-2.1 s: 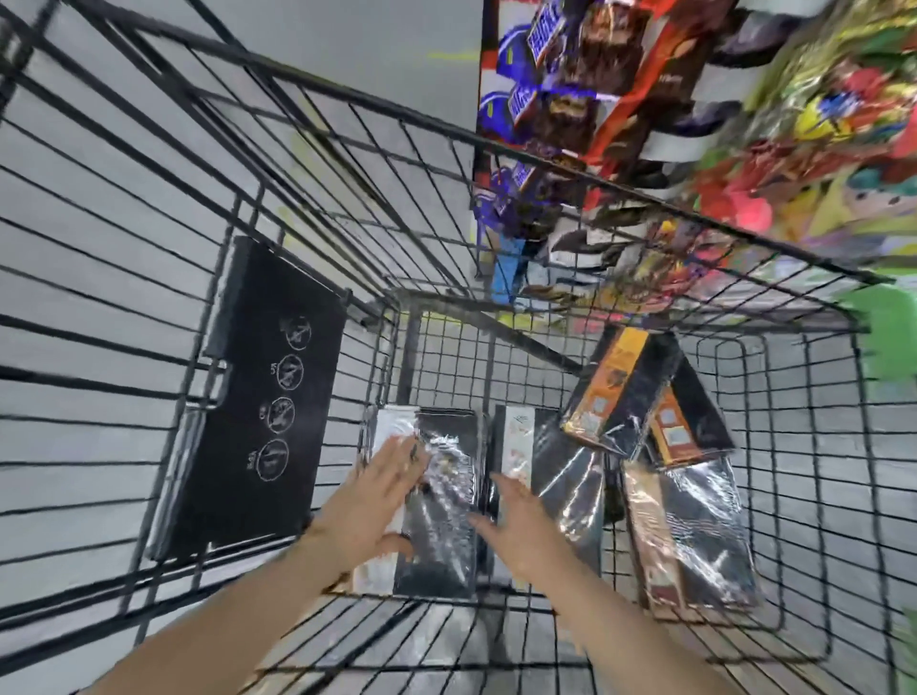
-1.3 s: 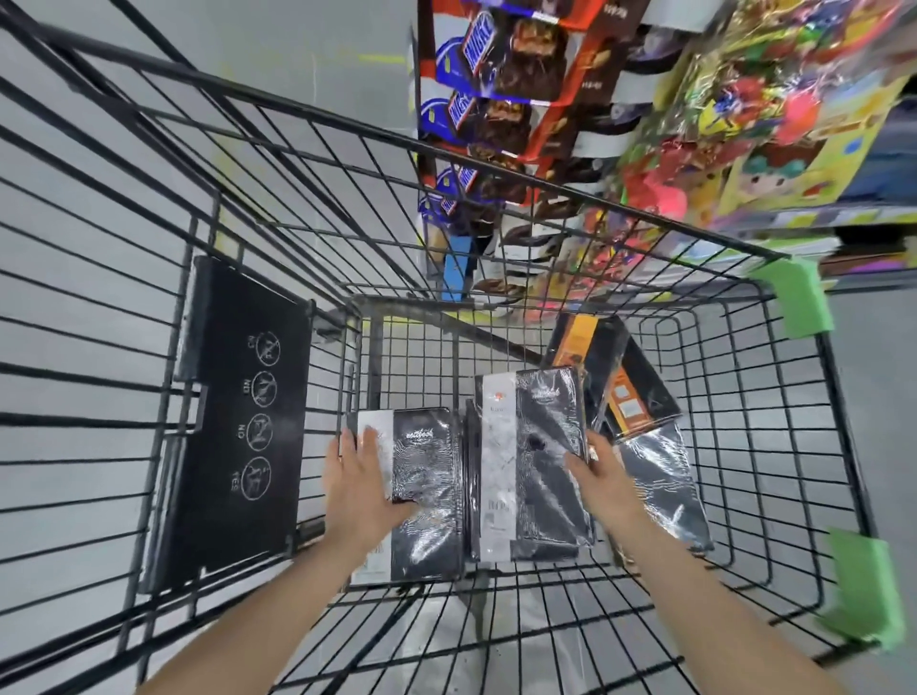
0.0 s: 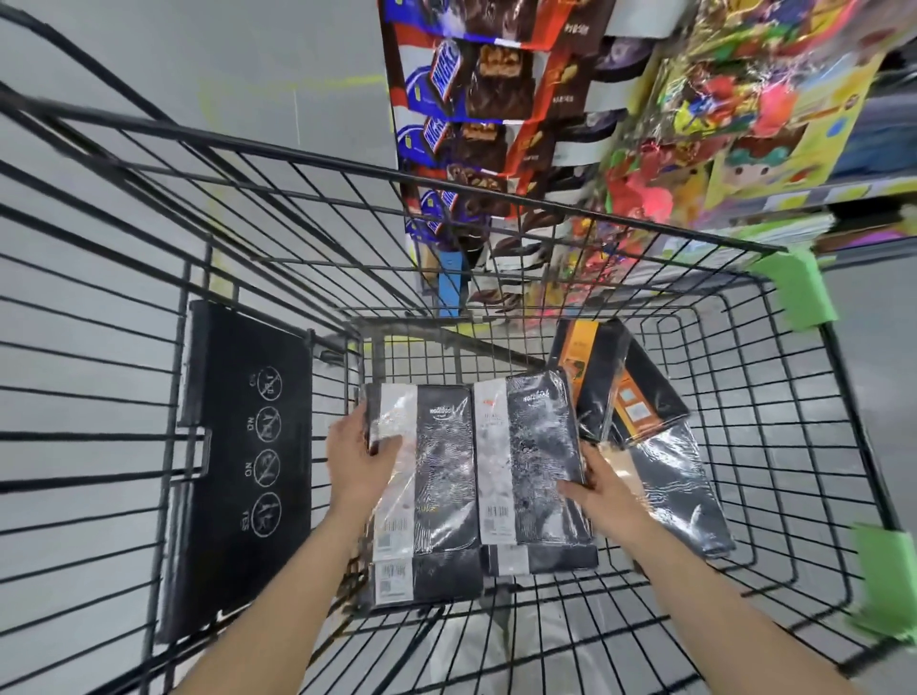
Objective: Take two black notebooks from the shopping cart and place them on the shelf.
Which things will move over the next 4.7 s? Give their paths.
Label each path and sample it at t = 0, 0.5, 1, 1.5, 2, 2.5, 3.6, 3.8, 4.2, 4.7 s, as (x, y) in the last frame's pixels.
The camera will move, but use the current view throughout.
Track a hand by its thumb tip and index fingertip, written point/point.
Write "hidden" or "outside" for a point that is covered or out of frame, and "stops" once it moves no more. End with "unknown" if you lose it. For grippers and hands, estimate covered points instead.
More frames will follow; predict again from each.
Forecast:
black notebook with patterned white band: (530, 459) (524, 450) (695, 418) outside outside outside outside outside outside outside
black notebook with patterned white band: (423, 470) (427, 472) (486, 419) outside outside outside outside outside outside outside
left hand: (402, 435)/(372, 406) (406, 485)/(372, 404) (465, 420)/(427, 327) outside/(901, 240) outside outside outside (913, 146)/(905, 94) (900, 153)/(900, 100) (909, 154)/(900, 107)
right hand: (551, 482)/(572, 436) (548, 488)/(566, 416) (739, 454)/(750, 372) outside outside outside outside outside outside outside

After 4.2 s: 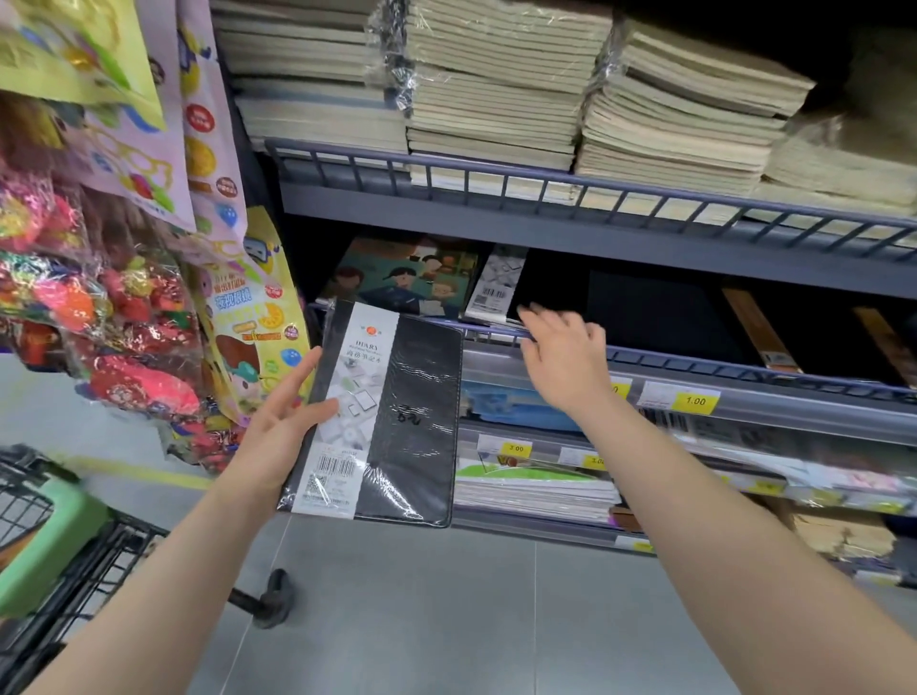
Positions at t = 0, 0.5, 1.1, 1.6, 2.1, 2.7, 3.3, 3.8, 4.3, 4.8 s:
black notebook with patterned white band: (375, 413) (381, 416) (477, 418) (556, 325) (553, 302) (547, 289) stops
left hand: (340, 402)/(329, 342) (344, 407)/(333, 350) (420, 448)/(393, 388) (496, 363)/(482, 319) (511, 345)/(476, 294) (502, 320)/(472, 300) (517, 353)/(471, 298) (369, 574)/(308, 441) unknown
right hand: (531, 331)/(521, 300) (539, 351)/(541, 315) (537, 485)/(527, 445) (593, 384)/(611, 335) (595, 356)/(616, 324) (593, 329)/(610, 313) (587, 357)/(617, 315) (550, 582)/(591, 462) outside unknown

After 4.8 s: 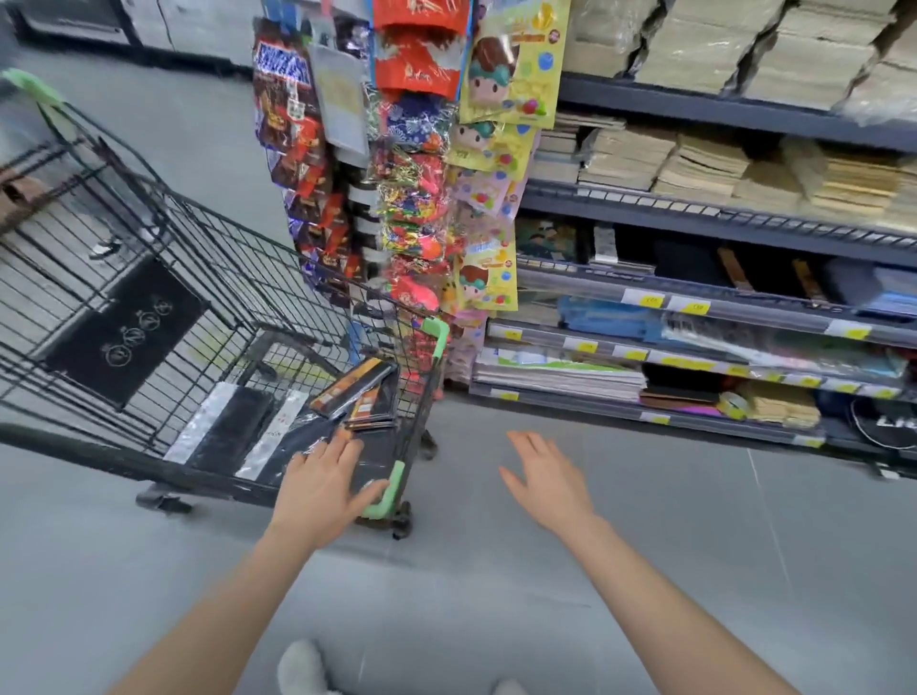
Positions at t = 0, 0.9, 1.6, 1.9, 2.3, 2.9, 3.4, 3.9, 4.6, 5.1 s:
black notebook with patterned white band: (222, 427) (222, 427) (222, 427) (217, 433) (217, 414) (276, 409) (280, 416) (273, 405) (296, 359) (450, 383)
black notebook with patterned white band: hidden hidden hidden hidden hidden (216, 430) (213, 428) (208, 425) (210, 332) (347, 332)
left hand: (388, 474)/(352, 457) (192, 390)/(195, 356) (228, 423)/(259, 378) (230, 421)/(260, 380) (236, 397)/(259, 361) (223, 428)/(238, 377) (234, 393)/(234, 371) (201, 416)/(217, 374) (211, 309)/(231, 282) (338, 296)/(353, 266)
right hand: (503, 461)/(509, 425) (269, 385)/(289, 363) (252, 412)/(273, 394) (253, 403)/(275, 388) (240, 399)/(262, 382) (293, 395)/(318, 388) (272, 424)/(315, 405) (267, 419)/(311, 391) (302, 369)/(337, 347) (469, 404)/(500, 377)

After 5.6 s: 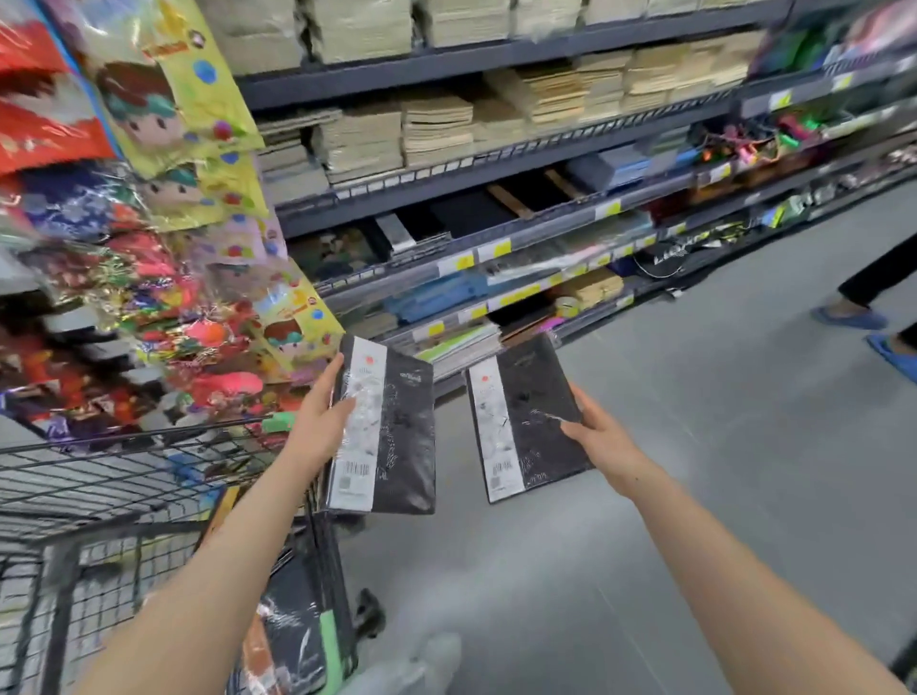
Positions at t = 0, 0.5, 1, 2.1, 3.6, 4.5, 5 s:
black notebook with patterned white band: (527, 417) (521, 301) (468, 242) (416, 225) (425, 206) hidden hidden
black notebook with patterned white band: (383, 427) (407, 338) (395, 304) (395, 314) (435, 251) (420, 225) (418, 225)
left hand: (351, 400)/(344, 354) (381, 323)/(367, 292) (362, 302)/(346, 268) (365, 311)/(350, 286) (422, 280)/(397, 260) (407, 255)/(396, 252) (407, 256)/(376, 242)
right hand: (562, 427)/(554, 380) (548, 306)/(544, 278) (496, 244)/(490, 223) (446, 227)/(447, 229) (459, 261)/(450, 248) (441, 236)/(444, 211) (442, 243)/(450, 218)

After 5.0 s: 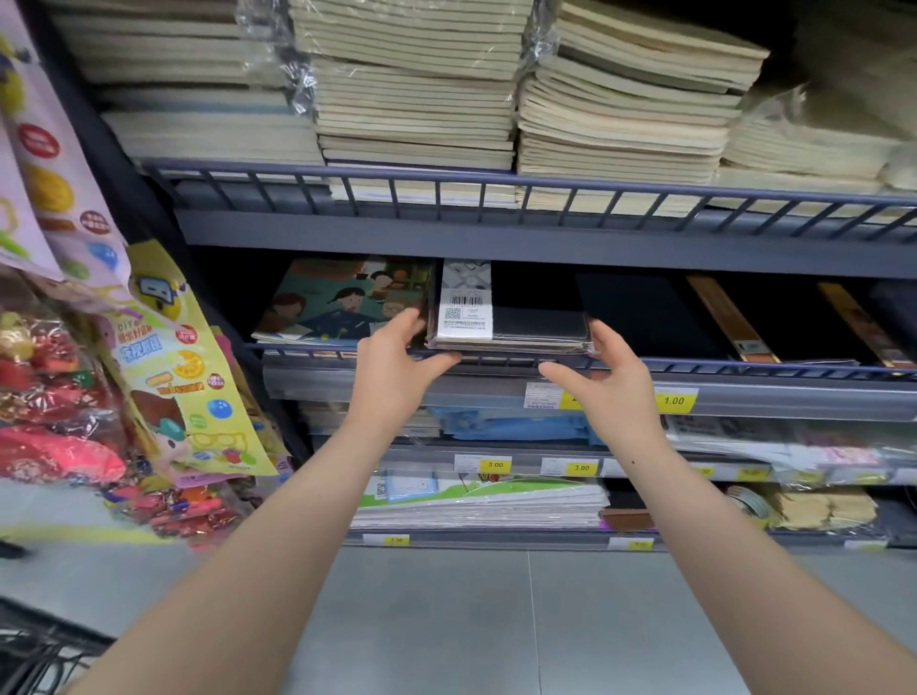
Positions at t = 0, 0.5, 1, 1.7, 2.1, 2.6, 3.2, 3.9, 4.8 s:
left hand: (462, 356)/(421, 306) (371, 438)/(336, 382) unknown
right hand: (545, 360)/(588, 312) (560, 436)/(588, 388) unknown

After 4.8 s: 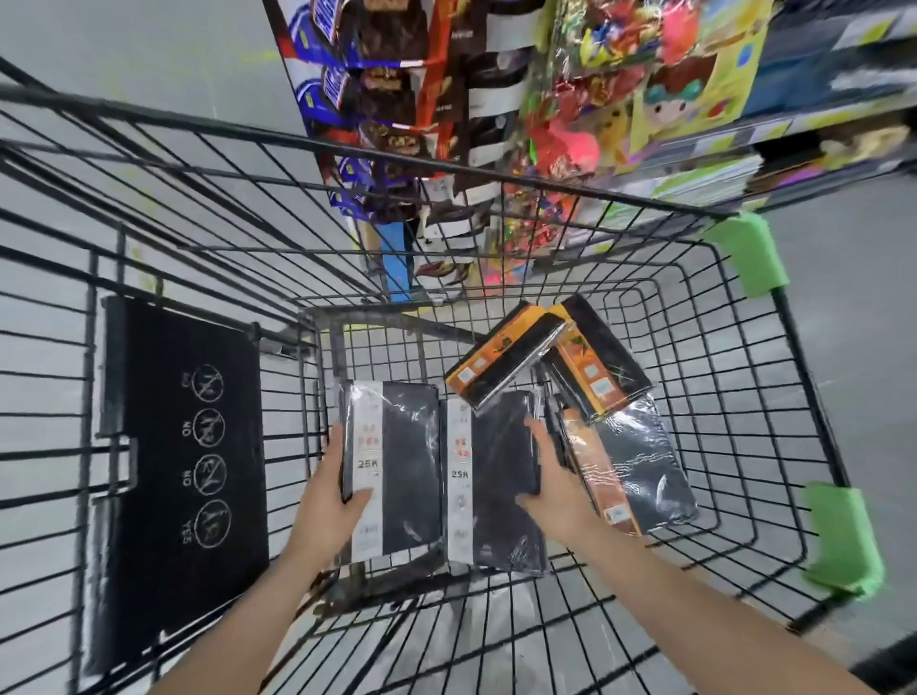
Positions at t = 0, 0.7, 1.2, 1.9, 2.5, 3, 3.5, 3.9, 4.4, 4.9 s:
black notebook with white 25K band: (391, 470) (408, 419) (813, 359) outside outside (912, 124) (873, 120) (882, 105) (855, 121) (856, 119)
black notebook with white 25K band: (494, 480) (662, 468) outside outside outside outside outside outside outside outside
left hand: (373, 487)/(343, 415) (355, 420)/(341, 342) (807, 349)/(806, 246) outside outside outside/(909, 77) (873, 120)/(872, 69) (885, 102)/(875, 56) (857, 119)/(844, 75) (855, 118)/(848, 73)
right hand: (520, 492)/(527, 416) (704, 453)/(705, 380) outside outside outside outside outside outside outside outside

